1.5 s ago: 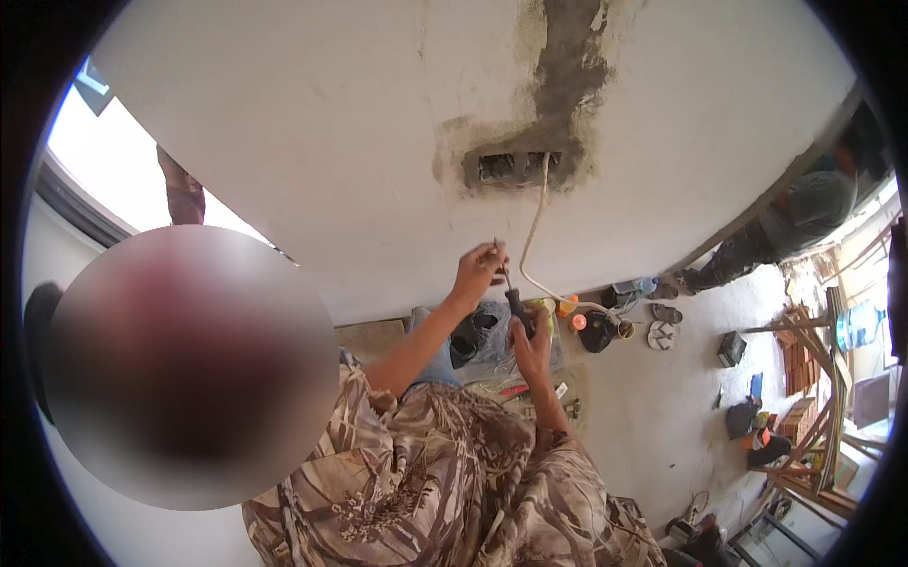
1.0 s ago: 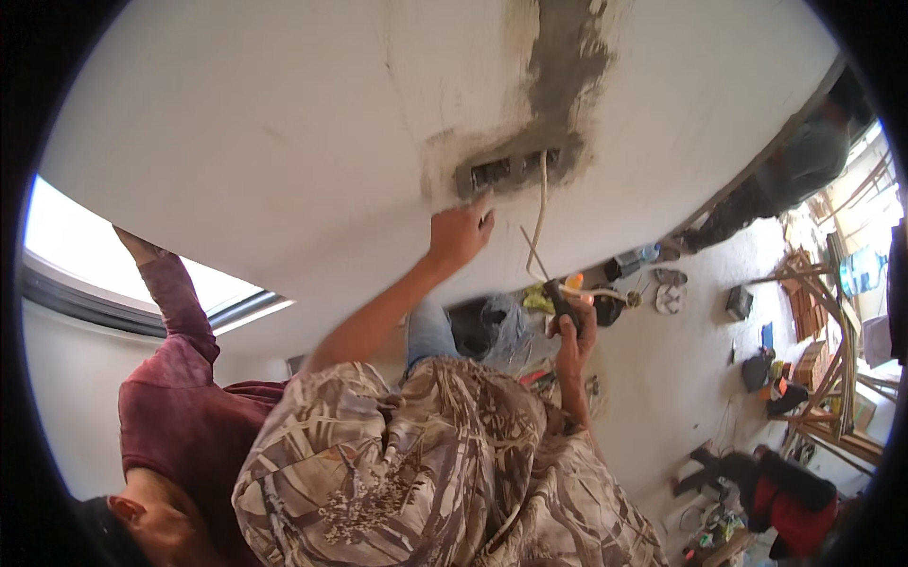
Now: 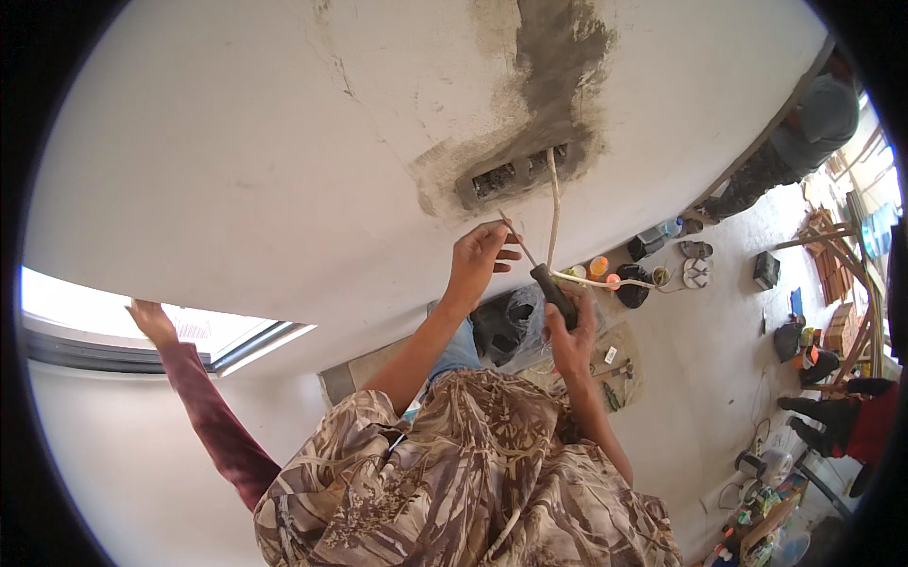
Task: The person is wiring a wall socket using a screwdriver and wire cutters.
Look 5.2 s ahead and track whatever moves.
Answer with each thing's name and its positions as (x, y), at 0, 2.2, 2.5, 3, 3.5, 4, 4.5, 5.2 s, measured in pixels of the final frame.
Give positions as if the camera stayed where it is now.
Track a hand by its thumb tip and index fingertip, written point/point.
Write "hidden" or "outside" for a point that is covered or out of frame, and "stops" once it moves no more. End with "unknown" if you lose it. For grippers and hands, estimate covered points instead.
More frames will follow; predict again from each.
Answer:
black-handled screwdriver: (542, 275) (513, 252) (517, 256) (515, 257) (515, 256) (511, 252) (517, 247) (515, 255)
left hand: (502, 227)/(510, 224) (491, 214)/(497, 212) (496, 214)/(502, 214) (494, 214)/(501, 211) (488, 213)/(494, 209) (479, 205)/(486, 202) (482, 205)/(489, 200) (485, 207)/(495, 203)
right hand: (553, 306)/(555, 292) (536, 273)/(537, 246) (519, 284)/(529, 245) (519, 278)/(527, 249) (527, 285)/(537, 256) (517, 287)/(527, 260) (521, 284)/(532, 244) (544, 282)/(533, 261)

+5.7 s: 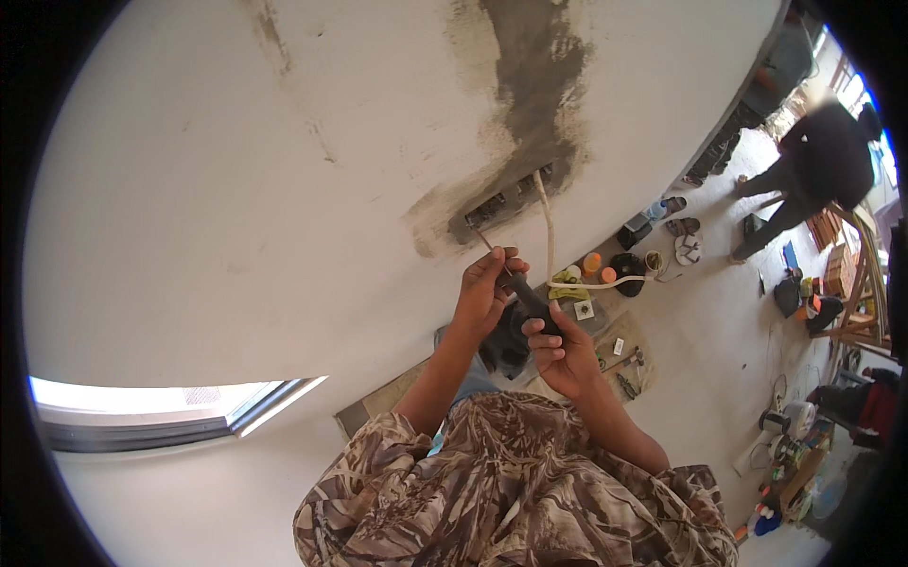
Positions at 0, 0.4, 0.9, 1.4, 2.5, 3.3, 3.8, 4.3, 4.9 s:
left hand: (497, 250)/(513, 253) (484, 244)/(500, 247) (478, 241)/(495, 242) (483, 244)/(502, 244) (535, 283)/(533, 278) (531, 284)/(536, 271) (534, 283)/(537, 275) (531, 289)/(532, 275) (518, 290)/(519, 272)
right hand: (555, 308)/(533, 294) (544, 308)/(530, 292) (530, 314)/(534, 284) (527, 316)/(527, 292) (558, 311)/(545, 299) (555, 314)/(548, 296) (556, 320)/(555, 302) (546, 316)/(542, 306) (518, 326)/(533, 297)

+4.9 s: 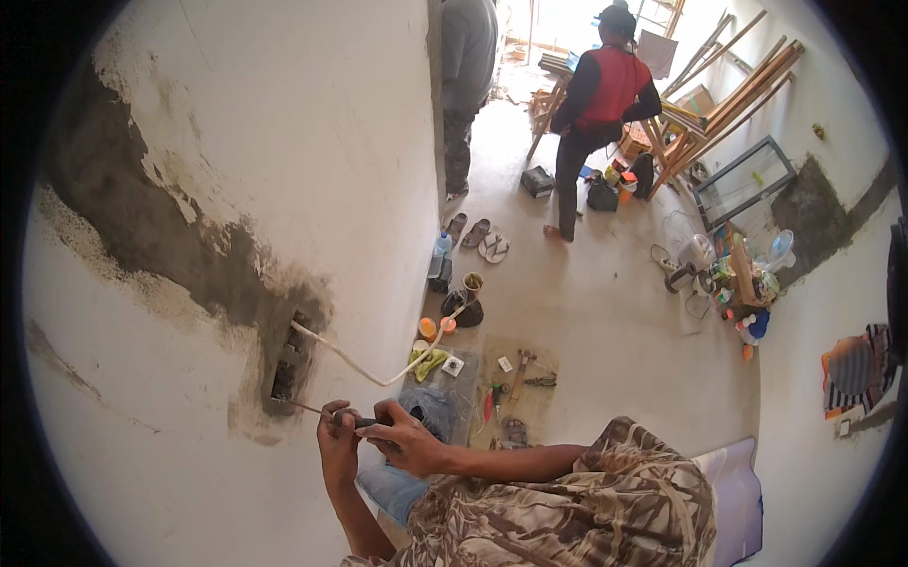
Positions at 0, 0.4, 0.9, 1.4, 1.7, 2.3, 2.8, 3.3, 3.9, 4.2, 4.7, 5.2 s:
black-handled screwdriver: (345, 417) (349, 417) (347, 416) (351, 412) (351, 408) (354, 405) (353, 410) (357, 408) (358, 410) (357, 407) (361, 407) (371, 412)
left hand: (349, 417)/(343, 403) (343, 415)/(342, 399) (351, 416)/(341, 396) (353, 414)/(346, 395) (364, 409)/(354, 390) (364, 408)/(357, 390) (372, 407)/(356, 387) (364, 405)/(350, 383) (357, 398)/(351, 386) (347, 408)/(341, 390) (327, 399)/(332, 393) (296, 399)/(300, 396)
right hand: (372, 441)/(362, 414) (376, 438)/(364, 416) (384, 427)/(376, 403) (392, 428)/(380, 408) (388, 417)/(378, 396) (388, 417)/(380, 405) (385, 428)/(375, 408) (392, 413)/(383, 399) (388, 424)/(380, 407) (397, 408)/(386, 403) (400, 402)/(386, 400) (388, 415)/(381, 404)

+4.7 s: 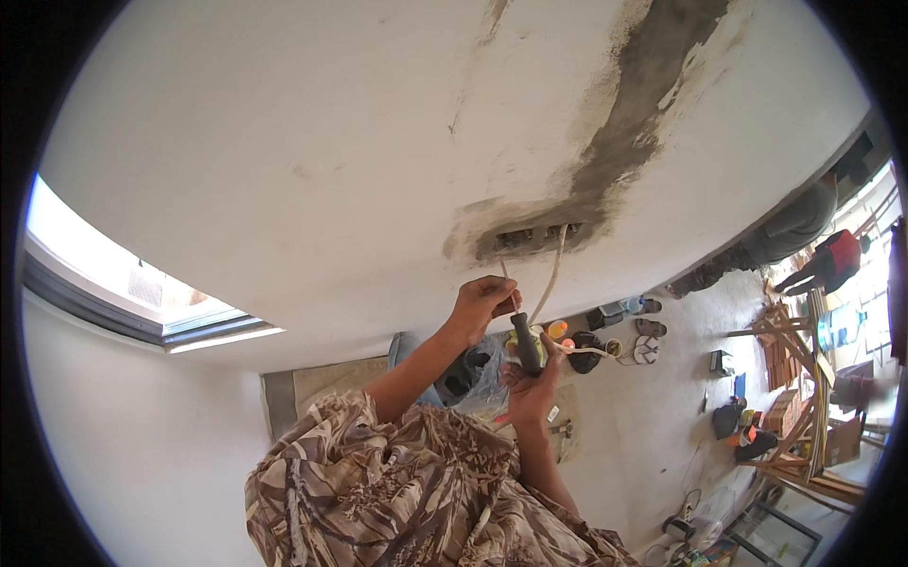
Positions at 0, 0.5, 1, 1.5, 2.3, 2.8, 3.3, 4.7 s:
black-handled screwdriver: (519, 320) (515, 330) (533, 347) (551, 311) (551, 299) (544, 302) (553, 288) (540, 294)
left hand: (510, 284)/(514, 286) (487, 253)/(491, 256) (480, 240)/(488, 243) (482, 246)/(487, 250) (487, 248)/(495, 252) (499, 252)/(502, 263) (519, 253)/(524, 256) (506, 237)/(513, 238)
right hand: (546, 354)/(538, 339) (523, 347)/(524, 335) (532, 374)/(543, 359) (558, 338)/(561, 324) (562, 320)/(560, 306) (543, 328)/(549, 304) (560, 308)/(564, 287) (533, 319)/(549, 287)

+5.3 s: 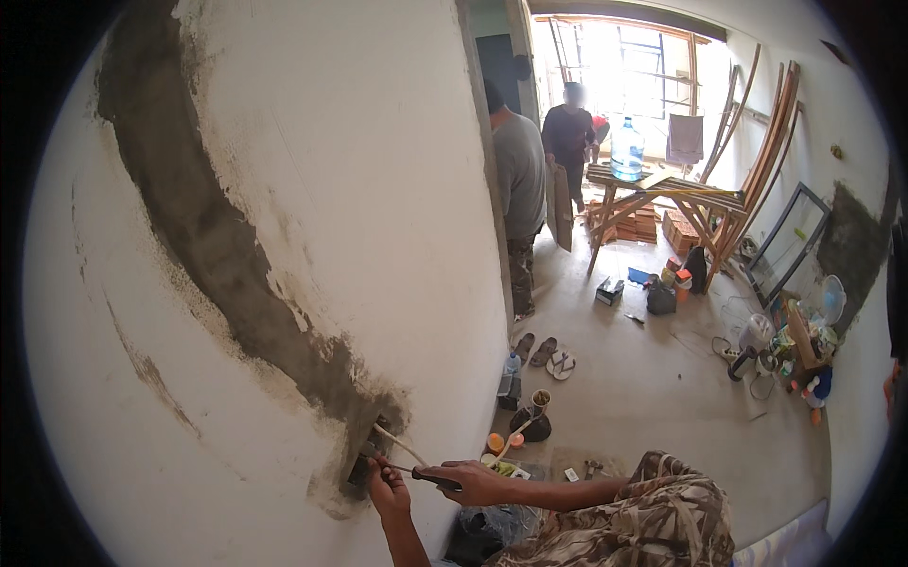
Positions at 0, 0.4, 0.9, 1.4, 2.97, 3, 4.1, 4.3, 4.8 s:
left hand: (368, 461)/(374, 456) (368, 460)/(373, 456) (370, 462)/(377, 458) (382, 470)/(387, 469) (385, 452)/(395, 448) (386, 452)/(395, 447) (389, 454)/(403, 451) (387, 455)/(401, 449) (373, 461)/(381, 457)
right hand: (440, 495)/(418, 468) (435, 496)/(423, 474) (435, 488)/(423, 471) (453, 478)/(447, 491) (466, 475)/(450, 471) (463, 478)/(450, 463) (455, 478)/(447, 463) (457, 480)/(450, 466) (449, 486)/(445, 472)

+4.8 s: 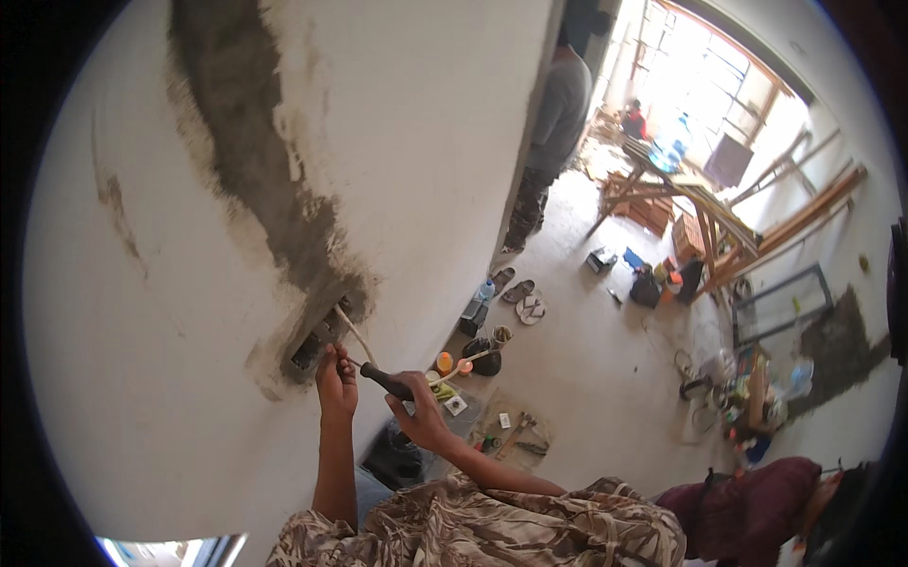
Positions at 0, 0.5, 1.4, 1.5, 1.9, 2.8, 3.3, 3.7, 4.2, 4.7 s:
left hand: (328, 346)/(336, 345) (325, 343)/(335, 342) (316, 338)/(325, 334) (316, 338)/(326, 335) (315, 340)/(322, 335) (384, 360)/(392, 384) (395, 367)/(393, 384) (383, 358)/(389, 382) (396, 361)/(399, 377) (397, 368)/(398, 378)

